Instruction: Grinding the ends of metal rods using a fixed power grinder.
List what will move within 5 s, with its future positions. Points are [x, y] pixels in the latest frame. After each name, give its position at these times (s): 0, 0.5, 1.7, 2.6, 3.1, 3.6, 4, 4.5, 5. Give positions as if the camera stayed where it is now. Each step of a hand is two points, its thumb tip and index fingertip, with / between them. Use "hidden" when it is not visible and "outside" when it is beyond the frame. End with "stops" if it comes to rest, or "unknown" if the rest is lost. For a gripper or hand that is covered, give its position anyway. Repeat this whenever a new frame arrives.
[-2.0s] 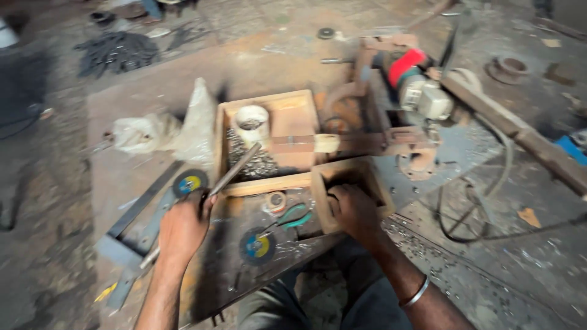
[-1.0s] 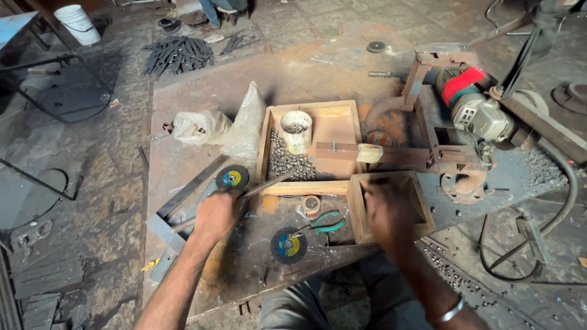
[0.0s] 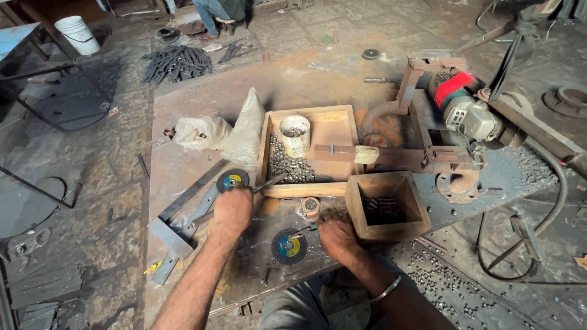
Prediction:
long steel rod: [237, 199] [244, 200] [241, 194] [238, 209] [234, 211] [229, 214] [228, 217] [224, 221] [219, 223]
green-handled pliers: [314, 226] [326, 208] [331, 211] [316, 200] [319, 202] [325, 203] [332, 200] [336, 202] [335, 204]
left hand: [245, 199]/[243, 201] [247, 202]/[247, 198] [254, 196]/[249, 200] [247, 212]/[249, 195] [242, 215]/[247, 199] [228, 219]/[232, 206] [225, 224]/[232, 210] [223, 228]/[231, 214] [220, 232]/[229, 216]
right hand: [328, 238]/[323, 227] [326, 217]/[322, 210] [327, 233]/[319, 219] [318, 227]/[307, 211] [322, 228]/[310, 218] [335, 224]/[325, 207] [357, 222]/[344, 198] [357, 212]/[345, 201] [354, 211]/[350, 202]

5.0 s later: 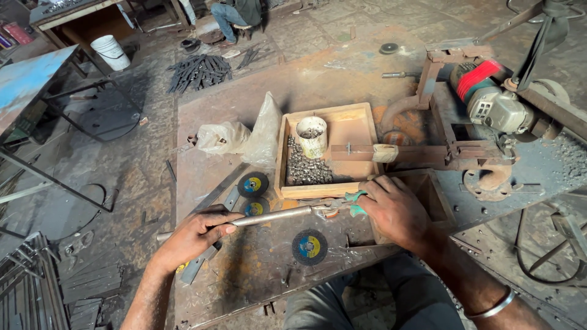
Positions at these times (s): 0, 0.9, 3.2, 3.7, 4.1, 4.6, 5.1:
long steel rod: [235, 223] [245, 211] [344, 200] [351, 202] [348, 205] [336, 221] [336, 229]
green-handled pliers: [345, 204] [347, 171] [350, 226] stops
left hand: [235, 231]/[244, 216] [244, 214]/[245, 205] [351, 190]/[358, 179] [361, 196]/[364, 179] [357, 200]/[360, 184] [342, 222]/[342, 200] [339, 231]/[340, 211]
right hand: [367, 211]/[363, 203] [361, 186]/[359, 182] unknown

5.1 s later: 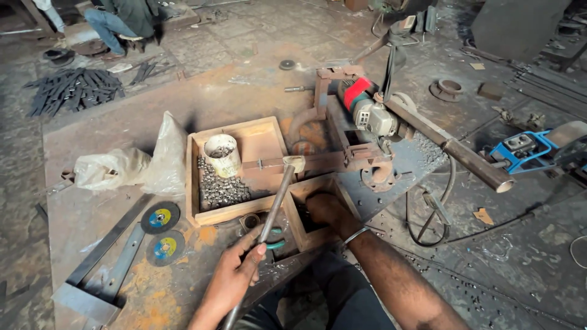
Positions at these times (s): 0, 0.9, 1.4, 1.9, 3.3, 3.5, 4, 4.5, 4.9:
long steel rod: [260, 246] [271, 252] [268, 248] [260, 257] [291, 262] [303, 224] [318, 154] [329, 154] [327, 158]
left hand: [264, 248]/[263, 226] [275, 250]/[275, 231] [272, 250]/[273, 230] [262, 263]/[263, 247] [288, 269]/[290, 250] [299, 232]/[298, 216] [326, 158]/[321, 155] [337, 157]/[335, 153] [346, 157]/[332, 159]
right hand: [315, 216]/[315, 214] [297, 241]/[293, 239] [303, 215]/[298, 213] [328, 211]/[319, 204] [362, 228]/[359, 225] [380, 206]/[381, 199] [544, 147]/[575, 137] [475, 151]/[500, 146] [455, 179]/[474, 166]

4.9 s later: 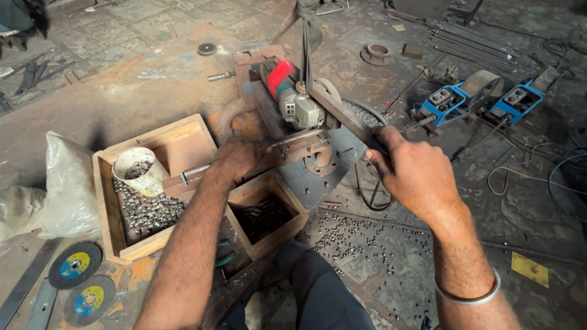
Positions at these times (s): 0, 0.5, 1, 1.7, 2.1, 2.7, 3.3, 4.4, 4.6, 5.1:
long steel rod: [253, 153] [255, 151] [253, 150] [251, 149] [252, 149] [251, 150] [251, 150] [248, 152] [252, 150] [239, 170]
left hand: [271, 149]/[260, 152] [272, 145]/[257, 152] [269, 146]/[261, 143] [269, 146]/[259, 143] [267, 146]/[256, 147] [268, 145]/[256, 145] [271, 145]/[258, 148] [264, 151]/[255, 145] [261, 151]/[253, 145] [244, 176]/[238, 164]
right hand: [366, 154]/[381, 137] [362, 162]/[374, 140] [363, 169]/[372, 136] [362, 170]/[372, 141] [362, 171]/[372, 144] [359, 172]/[371, 145] [361, 174]/[372, 146] [418, 215]/[450, 203] [388, 242]/[410, 228] [353, 253]/[363, 239]

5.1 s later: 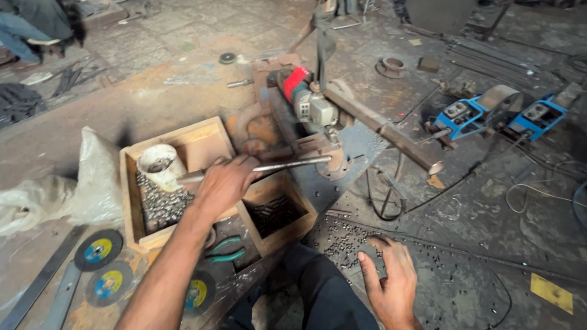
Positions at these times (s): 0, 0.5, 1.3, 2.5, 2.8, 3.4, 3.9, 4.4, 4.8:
long steel rod: [254, 170] [109, 273] [90, 264] [221, 258] [234, 256] [304, 183] [309, 221] [297, 203] [308, 197]
green-handled pliers: [216, 252] [216, 252] [204, 250] [218, 249] stops
left hand: [259, 175]/[254, 164] [122, 266]/[110, 269] [104, 261]/[104, 260] [229, 245]/[233, 230] [237, 246]/[238, 228] [309, 166]/[309, 172] [318, 207]/[324, 209] [302, 187]/[302, 190] [320, 180]/[317, 180]
right hand: [362, 255]/[372, 241] [260, 265]/[261, 250] [222, 267]/[222, 252] [262, 263]/[264, 254] [259, 190]/[260, 183] [302, 199]/[304, 191] [317, 247]/[320, 238] [277, 229]/[280, 217] [282, 228]/[285, 216]

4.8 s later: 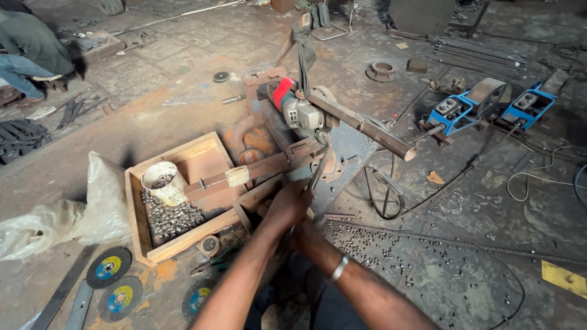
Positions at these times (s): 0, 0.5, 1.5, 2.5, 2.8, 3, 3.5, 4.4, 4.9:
long steel rod: [302, 207] [225, 282] [235, 283] [259, 163] stops
red angle grinder with lever handle: [307, 116] [307, 116] [307, 116] [309, 123] [309, 123] [310, 125] [312, 128] stops
left hand: [312, 189]/[310, 189] [228, 285]/[229, 265] [235, 294]/[235, 272] [267, 165]/[265, 160] [266, 167]/[267, 163] [268, 167]/[269, 166] [270, 170]/[266, 167] [275, 163]/[267, 167] [274, 162]/[265, 167]
right hand: [279, 240]/[280, 227] [315, 214]/[309, 204] [301, 229]/[302, 225] [367, 126]/[388, 115] [367, 125]/[385, 118] [369, 126]/[384, 121] [377, 134]/[387, 132] [358, 170]/[367, 142] [363, 178]/[368, 147]

